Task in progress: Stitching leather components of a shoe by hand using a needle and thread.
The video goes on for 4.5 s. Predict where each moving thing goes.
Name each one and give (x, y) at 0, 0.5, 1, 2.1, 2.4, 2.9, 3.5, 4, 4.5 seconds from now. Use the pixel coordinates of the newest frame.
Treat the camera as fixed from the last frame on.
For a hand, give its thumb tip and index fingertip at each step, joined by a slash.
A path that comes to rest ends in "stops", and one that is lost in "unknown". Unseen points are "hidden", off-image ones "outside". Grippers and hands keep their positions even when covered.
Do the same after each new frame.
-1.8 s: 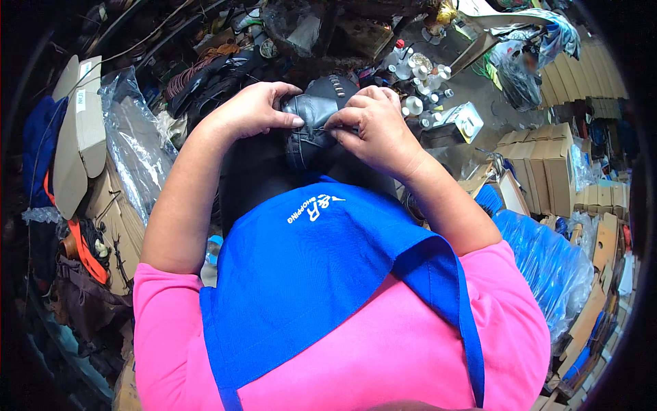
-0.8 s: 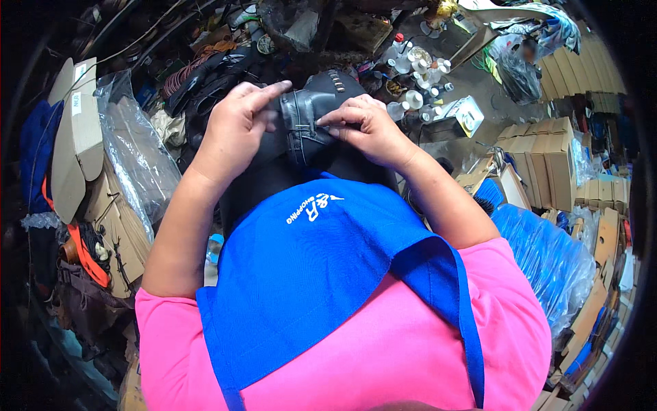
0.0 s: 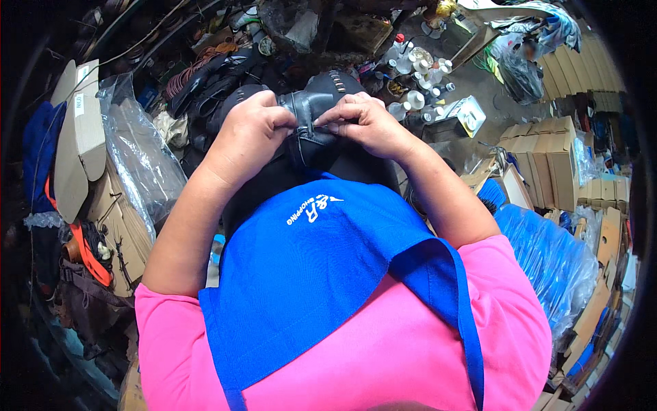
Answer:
sewing needle with black thread: (299, 126) (297, 127) hidden (246, 119) hidden hidden hidden hidden (285, 123)
sewing needle with black thread: (311, 126) (309, 127) hidden (360, 80) (358, 69) (323, 122) (318, 119) (309, 121) (306, 120)
left hand: (282, 131)/(292, 120) (274, 137)/(286, 122) (297, 135)/(299, 124) (228, 117)/(229, 119) (234, 86)/(238, 104) (286, 119)/(289, 91) (295, 120)/(294, 90) (297, 122)/(294, 93) (265, 128)/(273, 116)
right hand: (333, 129)/(321, 123) (328, 135)/(319, 125) (317, 136)/(317, 128) (373, 78)/(369, 78) (360, 72)/(364, 87) (344, 129)/(340, 124) (335, 125)/(332, 117) (323, 125)/(320, 117) (328, 127)/(316, 120)

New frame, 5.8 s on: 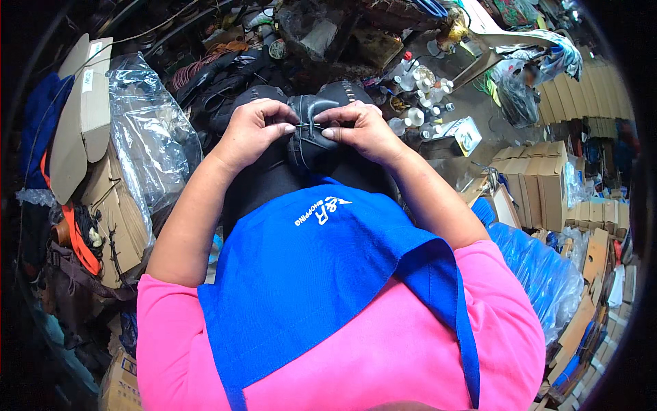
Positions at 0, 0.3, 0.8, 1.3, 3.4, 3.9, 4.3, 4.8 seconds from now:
sewing needle with black thread: (300, 125) (313, 120) (337, 110) (364, 101) hidden (314, 124) stops
sewing needle with black thread: (313, 124) (304, 121) (286, 114) (265, 106) hidden (299, 124) stops
left hand: (287, 131)/(293, 120) (301, 134)/(302, 126) (290, 126)/(293, 122) (247, 103)/(248, 103) (294, 108)/(301, 89) (281, 127)/(288, 118) (283, 127)/(293, 118) (288, 132)/(294, 120)
right hand: (325, 136)/(317, 122) (320, 135)/(316, 125) (335, 131)/(332, 125) (370, 97)/(368, 99) (330, 131)/(327, 123) (351, 130)/(327, 122) (339, 129)/(326, 121) (330, 134)/(321, 118)

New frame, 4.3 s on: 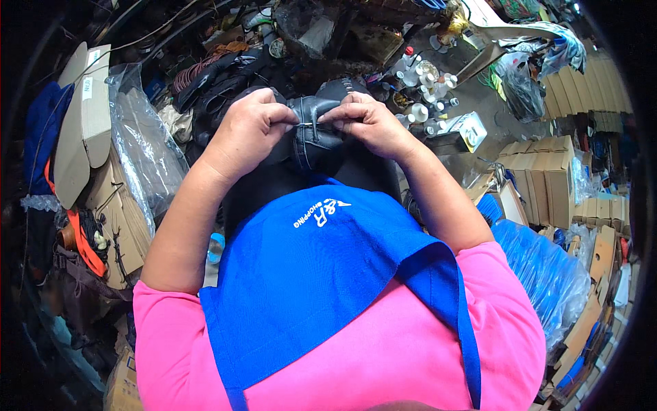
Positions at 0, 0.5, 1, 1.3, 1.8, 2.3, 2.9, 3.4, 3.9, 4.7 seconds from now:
sewing needle with black thread: (313, 122) (316, 122) (302, 122) (293, 123) (256, 129) hidden hidden hidden hidden hidden
sewing needle with black thread: (302, 123) (301, 124) (315, 122) (324, 120) (358, 121) (358, 68) (370, 64) (364, 60) (360, 63) (355, 66)
left hand: (281, 127)/(291, 118) (287, 131)/(293, 119) (296, 127)/(297, 118) (282, 125)/(279, 120) (240, 133)/(243, 129) (253, 74)/(253, 91) (309, 98)/(312, 82) (322, 87)/(324, 78) (302, 75)/(313, 67) (317, 72)/(324, 80)
right hand: (339, 127)/(325, 120) (330, 133)/(320, 116) (319, 127)/(319, 125) (336, 123)/(338, 124) (374, 120)/(371, 119) (358, 75)/(358, 88) (368, 68)/(361, 71) (359, 65)/(354, 70) (340, 59)/(336, 64) (360, 64)/(350, 67)

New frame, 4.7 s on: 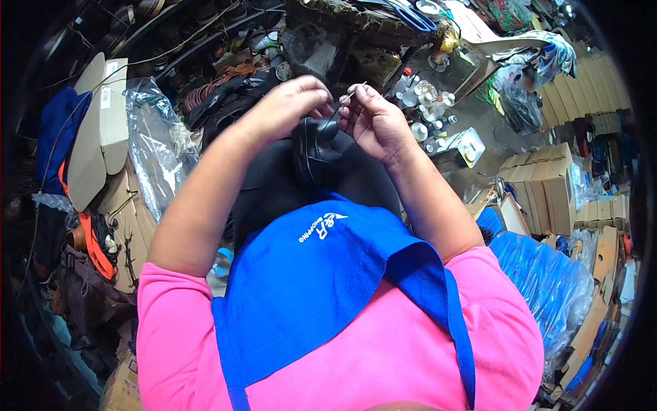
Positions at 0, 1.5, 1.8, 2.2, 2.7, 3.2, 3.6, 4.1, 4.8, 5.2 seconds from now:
sewing needle with black thread: (357, 89) hidden hidden hidden hidden hidden (321, 122) (328, 125) (342, 125) (335, 143)
left hand: (324, 94)/(330, 102) (298, 131)/(301, 119) (296, 118)/(298, 108) (296, 130)/(304, 118) (299, 128)/(303, 120) (296, 125)/(297, 119) (311, 128)/(313, 117) (313, 134)/(316, 113) (261, 119)/(255, 104) (306, 136)/(316, 114)
right hand: (361, 87)/(353, 90) (329, 125)/(321, 116) (314, 136)/(315, 134) (316, 134)/(314, 134) (318, 135)/(313, 134) (317, 135)/(317, 135) (319, 134)/(319, 135) (321, 135)/(319, 136) (345, 126)/(340, 124) (348, 145)/(345, 140)

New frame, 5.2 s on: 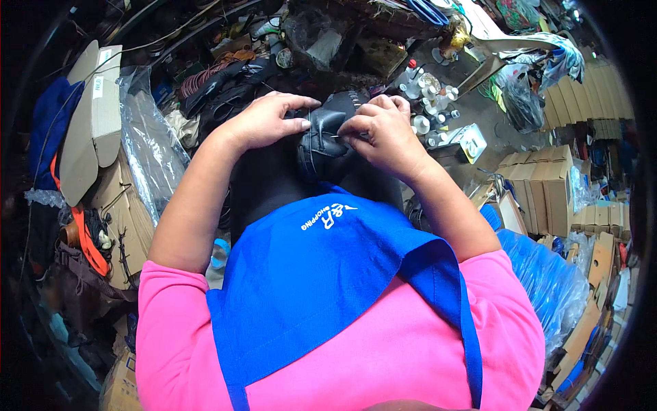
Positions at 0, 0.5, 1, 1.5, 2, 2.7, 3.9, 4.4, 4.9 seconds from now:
sewing needle with black thread: hidden hidden hidden hidden hidden hidden (275, 131) (307, 125) (297, 121)
sewing needle with black thread: (337, 136) (335, 138) (332, 143) (357, 108) (335, 130) (328, 131) (318, 133) stops
left hand: (307, 127)/(316, 104) (307, 128)/(315, 106) (307, 128)/(314, 107) (308, 129)/(314, 106) (309, 129)/(314, 107) (312, 133)/(324, 111) (258, 137)/(261, 129) (294, 133)/(312, 119) (290, 116)/(290, 114)
right hand: (351, 138)/(347, 132) (349, 138)/(346, 131) (345, 143)/(347, 136) (364, 114)/(364, 113) (349, 137)/(347, 130) (339, 132)/(333, 126) (340, 147)/(334, 135) (341, 139)/(328, 130) (341, 137)/(330, 128)

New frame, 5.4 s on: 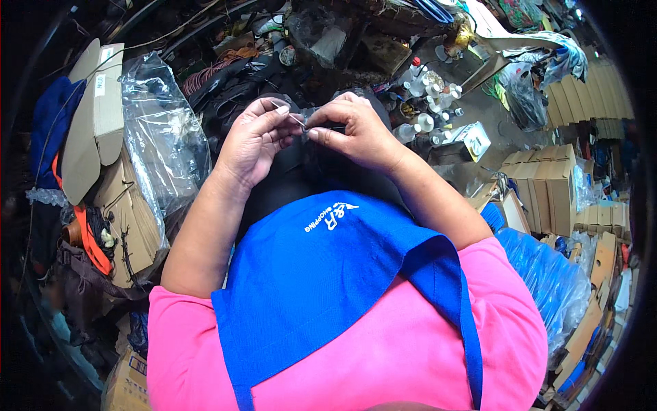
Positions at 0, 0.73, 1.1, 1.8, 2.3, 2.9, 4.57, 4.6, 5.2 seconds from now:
sewing needle with black thread: (289, 115) (307, 119) (308, 119) (303, 118) (291, 115) (312, 128) stops
left hand: (281, 110)/(283, 106) (302, 123)/(298, 121) (303, 124)/(298, 124) (296, 122)/(293, 121) (280, 114)/(284, 104) (292, 134)/(299, 124) (282, 142)/(297, 129) (281, 142)/(296, 129) (300, 136)/(306, 124)
right hand: (314, 138)/(312, 127) (305, 130)/(321, 128) (303, 129)/(328, 129) (301, 129)/(325, 128) (343, 139)/(338, 127) (345, 132)/(332, 124) (343, 137)/(328, 125) (343, 137)/(328, 126) (336, 139)/(324, 124)

